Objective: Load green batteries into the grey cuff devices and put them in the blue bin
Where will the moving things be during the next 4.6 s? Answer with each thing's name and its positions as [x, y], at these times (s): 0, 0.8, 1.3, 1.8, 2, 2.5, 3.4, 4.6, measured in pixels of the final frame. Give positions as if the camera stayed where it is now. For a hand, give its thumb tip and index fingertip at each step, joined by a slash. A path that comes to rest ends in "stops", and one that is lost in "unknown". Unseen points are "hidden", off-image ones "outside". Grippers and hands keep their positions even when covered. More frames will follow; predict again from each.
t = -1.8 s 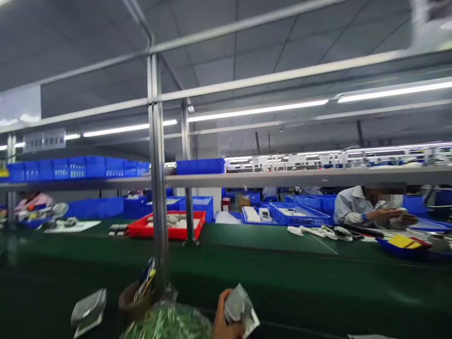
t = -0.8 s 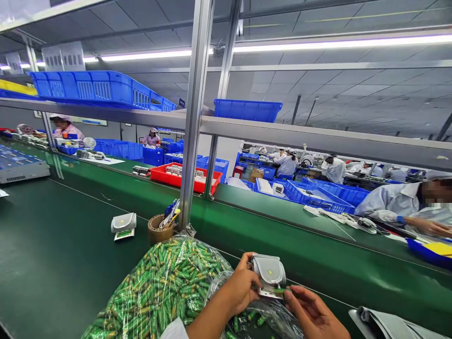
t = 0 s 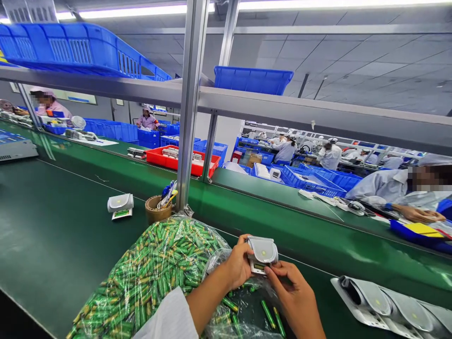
grey cuff device: [263, 252] [266, 250] [269, 251] [269, 250] [266, 251] [265, 248] [263, 249] [254, 239]
green battery: [260, 266] hidden hidden hidden hidden [267, 267] [261, 267] [257, 253]
left hand: [254, 253]/[251, 239] [256, 263]/[256, 236] [265, 266]/[260, 236] [268, 270]/[259, 235] [266, 267]/[259, 236] [260, 267]/[255, 236] [267, 263]/[254, 236] [260, 252]/[244, 230]
right hand: [267, 269]/[270, 275] [267, 272]/[263, 262] [271, 269]/[265, 267] [273, 270]/[269, 267] [272, 269]/[268, 265] [276, 263]/[276, 260] [270, 266]/[266, 265] [253, 293]/[235, 277]

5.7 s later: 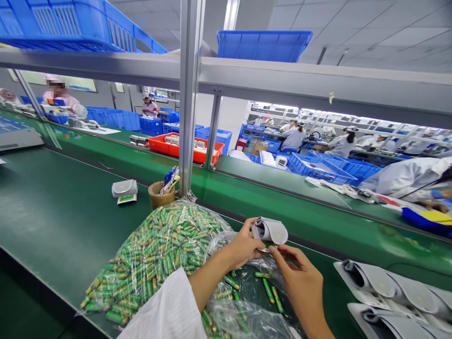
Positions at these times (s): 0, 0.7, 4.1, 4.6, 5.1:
grey cuff device: [383, 325] [383, 325] [413, 327] [306, 263] [244, 225]
left hand: [269, 249]/[261, 221] [272, 248]/[262, 222] [393, 333]/[384, 305] unknown
right hand: [272, 247]/[276, 248] [288, 243]/[284, 243] unknown

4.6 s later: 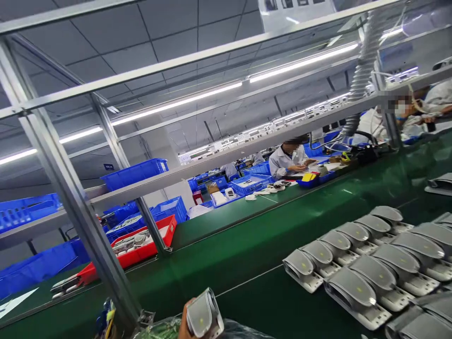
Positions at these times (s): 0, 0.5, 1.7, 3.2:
grey cuff device: [262, 316] [207, 320] [218, 331] [201, 322]

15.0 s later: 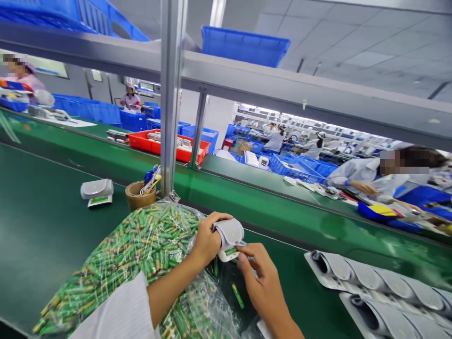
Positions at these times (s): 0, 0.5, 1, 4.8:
left hand: [226, 231]/[234, 222] [226, 229]/[228, 220] [231, 239]/[237, 227] [254, 266]/[251, 255]
right hand: [241, 254]/[239, 262] [238, 275]/[236, 268] unknown

